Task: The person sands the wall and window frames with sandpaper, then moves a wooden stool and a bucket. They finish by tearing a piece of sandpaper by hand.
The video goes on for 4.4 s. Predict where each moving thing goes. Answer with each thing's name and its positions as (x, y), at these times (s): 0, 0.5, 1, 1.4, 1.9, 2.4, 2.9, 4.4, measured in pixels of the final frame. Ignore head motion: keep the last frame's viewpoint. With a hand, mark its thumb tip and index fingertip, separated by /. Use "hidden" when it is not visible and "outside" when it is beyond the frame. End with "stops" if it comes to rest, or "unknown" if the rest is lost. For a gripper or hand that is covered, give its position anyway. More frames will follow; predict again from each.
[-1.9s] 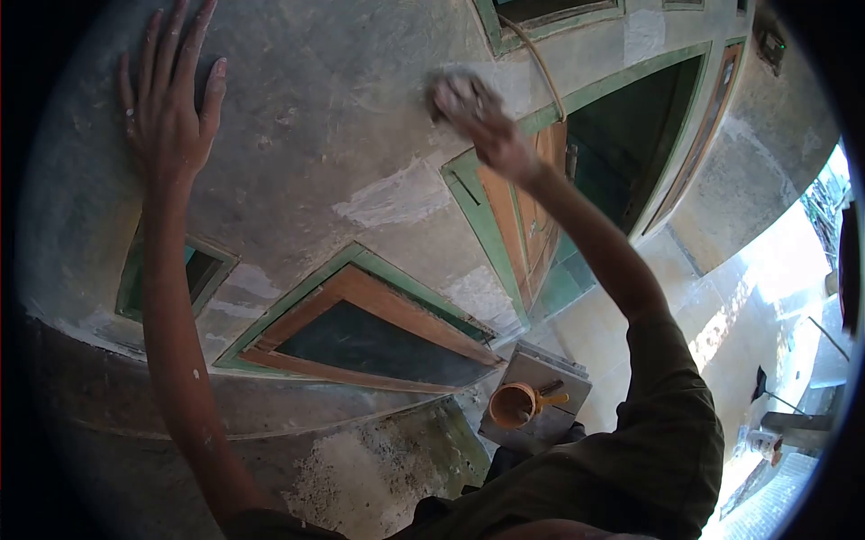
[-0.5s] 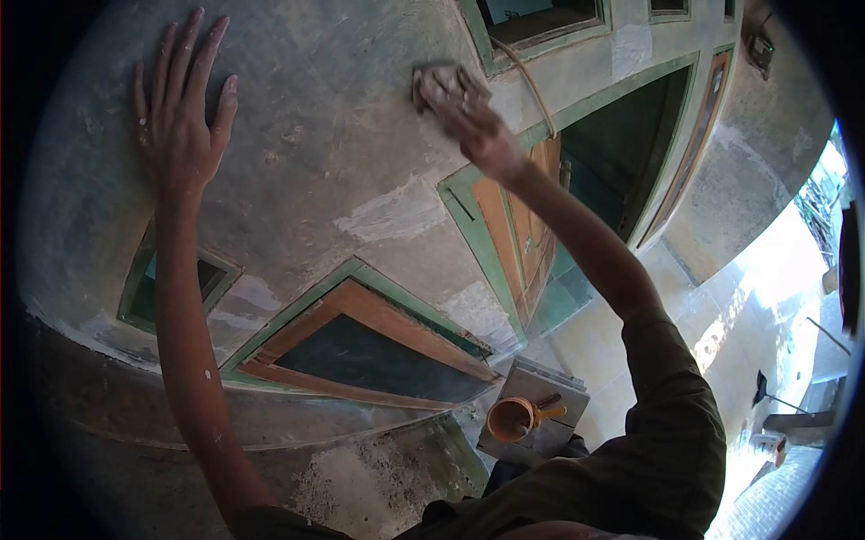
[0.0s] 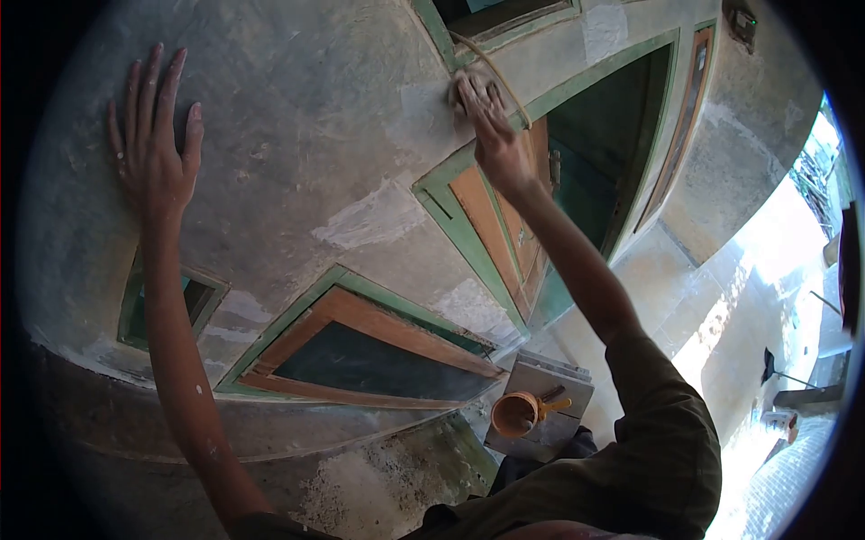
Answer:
folded piece of sandpaper: (470, 94) (476, 125) (476, 111) (471, 126) (472, 112) (471, 99) (472, 112) (478, 87)
right hand: (488, 131)/(465, 91) (487, 151)/(473, 117) (485, 144)/(473, 101) (481, 153)/(466, 118) (485, 139)/(469, 101) (481, 126)/(466, 83) (483, 141)/(463, 98) (491, 124)/(473, 80)

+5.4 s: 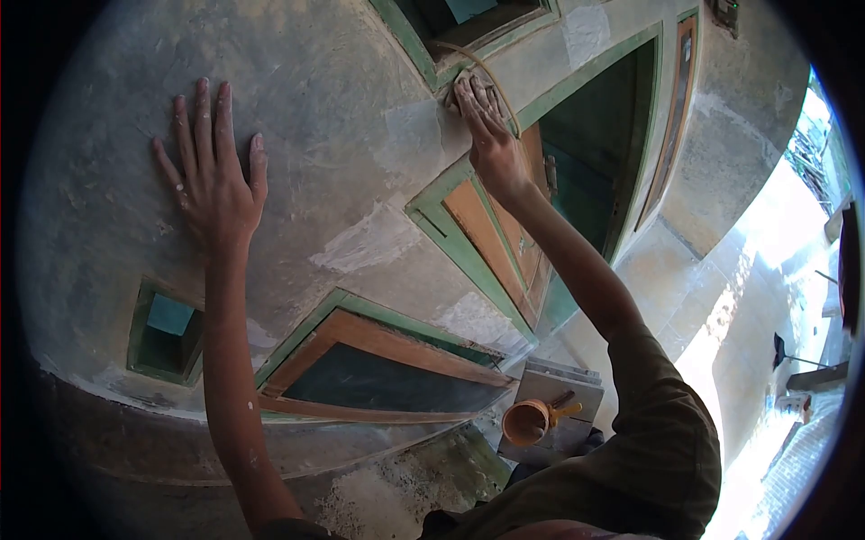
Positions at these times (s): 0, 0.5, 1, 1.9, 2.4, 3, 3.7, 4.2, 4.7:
folded piece of sandpaper: (468, 93) (458, 108) (479, 179) (464, 124) (415, 101) (426, 156) (400, 97) (408, 63) (402, 71)
right hand: (483, 135)/(460, 92) (471, 140)/(450, 101) (488, 197)/(473, 168) (482, 156)/(456, 118) (431, 136)/(397, 106) (442, 170)/(407, 148) (427, 129)/(380, 100) (429, 109)/(390, 74) (419, 117)/(383, 89)

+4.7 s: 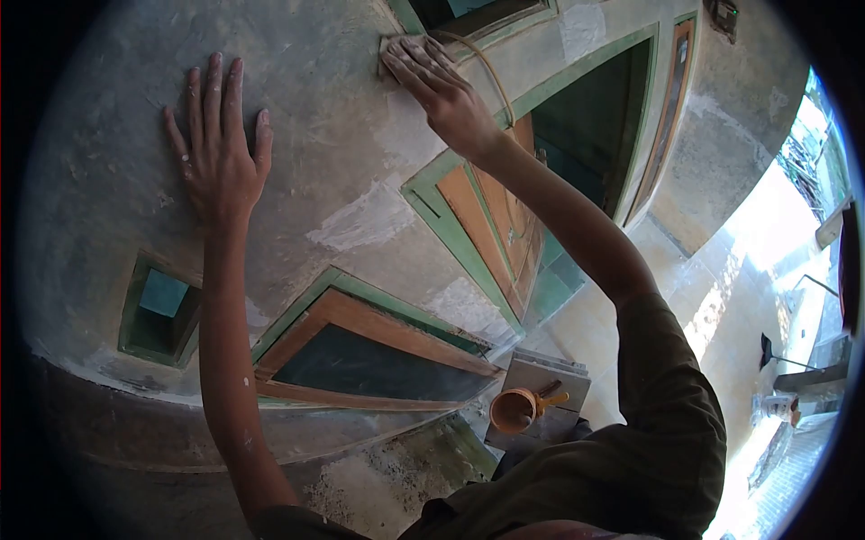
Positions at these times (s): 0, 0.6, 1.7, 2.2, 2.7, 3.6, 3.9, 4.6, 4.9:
folded piece of sandpaper: (406, 57) (410, 108) (567, 294) (599, 307) (279, 196) (347, 238) (339, 248) (373, 269) (402, 331)
right hand: (419, 101)/(386, 72) (427, 130)/(381, 115) (576, 307)/(560, 291) (615, 323)/(597, 306) (309, 219)/(264, 211) (338, 280)/(324, 244) (329, 287)/(320, 246) (391, 288)/(371, 272) (417, 332)/(404, 318)

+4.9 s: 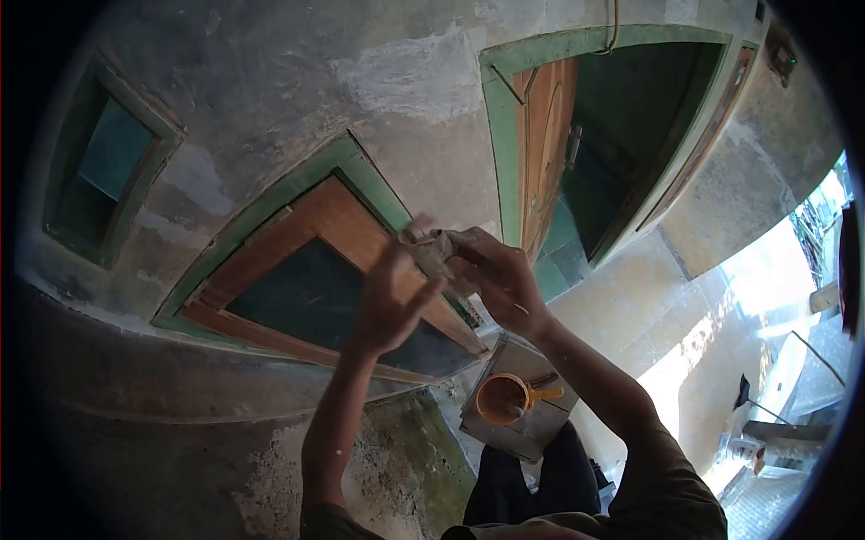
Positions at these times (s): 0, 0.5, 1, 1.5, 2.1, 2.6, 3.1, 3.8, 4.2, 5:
folded piece of sandpaper: (434, 254) (421, 220) (332, 74) (436, 40) (443, 42) (377, 135) (359, 140) (365, 138) (408, 117) (212, 129)
left hand: (442, 276)/(428, 226) (415, 243)/(422, 218) (334, 120)/(359, 84) (440, 97)/(461, 49) (462, 104)/(467, 40) (419, 194)/(400, 141) (405, 196)/(387, 142) (424, 187)/(396, 138) (443, 178)/(427, 126) (289, 151)/(235, 107)
right hand: (458, 258)/(443, 235) (500, 103)/(523, 119) (505, 97)/(515, 116) (506, 96)/(516, 122) (503, 96)/(511, 118) (505, 95)/(512, 120) (503, 95)/(509, 122) (502, 99)/(500, 121) (498, 106)/(500, 113) (517, 119)/(496, 85)

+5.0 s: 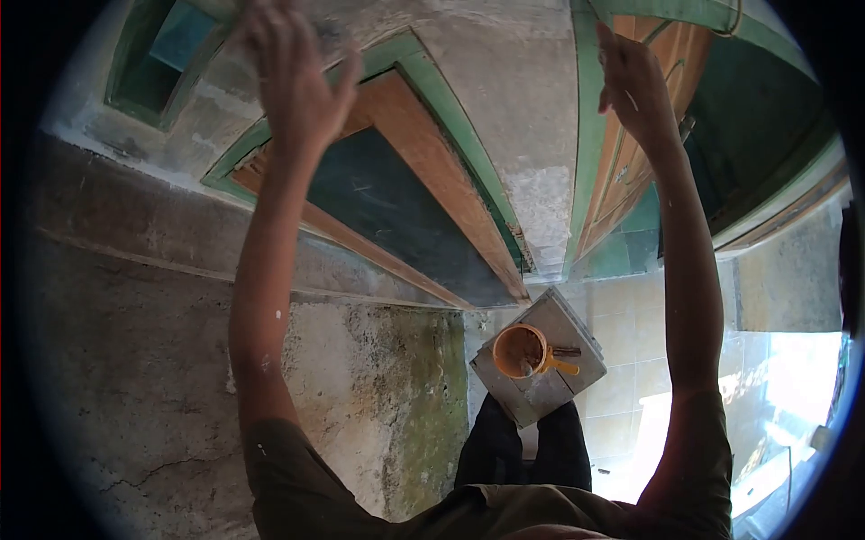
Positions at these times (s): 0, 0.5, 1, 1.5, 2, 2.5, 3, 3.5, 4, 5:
folded piece of sandpaper: (268, 13) outside outside (542, 48) (468, 4) (444, 36) (420, 24) outside outside outside
left hand: (348, 37)/outside (509, 50)/outside (452, 25)/outside (557, 109)/(564, 59) (515, 75)/(505, 19) (471, 95)/(474, 49) (480, 83)/(459, 27) (407, 68)/(385, 12) (490, 44)/outside (543, 44)/outside
right hand: (611, 62)/(596, 22) (596, 29)/(598, 69) (593, 49)/(598, 46) (595, 53)/(598, 29) (595, 34)/(589, 62) (595, 36)/(593, 71) (594, 35)/(591, 65) (593, 34)/(589, 70) (596, 31)/(598, 71) (595, 33)/(599, 70)

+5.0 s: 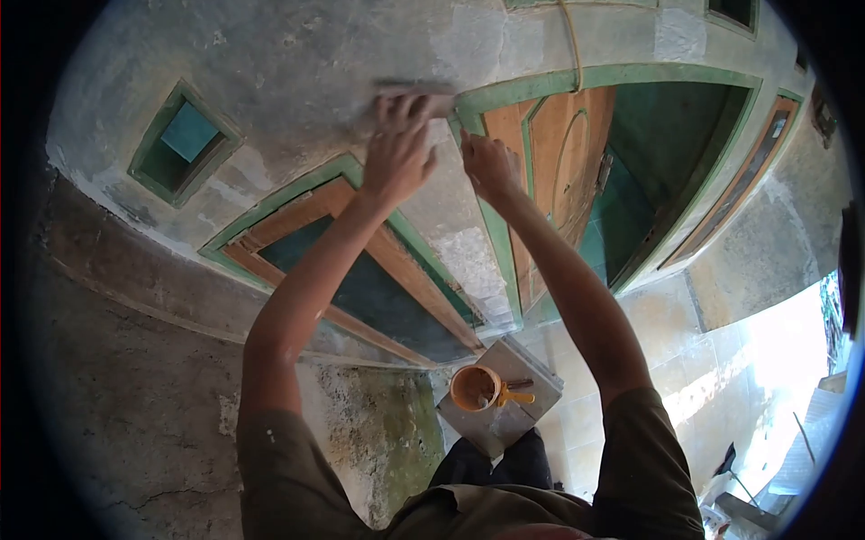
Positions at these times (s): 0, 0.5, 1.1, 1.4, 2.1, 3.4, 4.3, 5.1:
folded piece of sandpaper: (414, 101) (328, 83) (375, 86) (402, 100) (469, 8) (363, 112) (464, 81) (405, 21)
left hand: (430, 149)/(425, 111) (368, 126)/(354, 86) (390, 131)/(391, 92) (396, 143)/(409, 100) (458, 53)/(474, 11) (351, 154)/(371, 114) (436, 120)/(469, 90) (379, 50)/(396, 39)

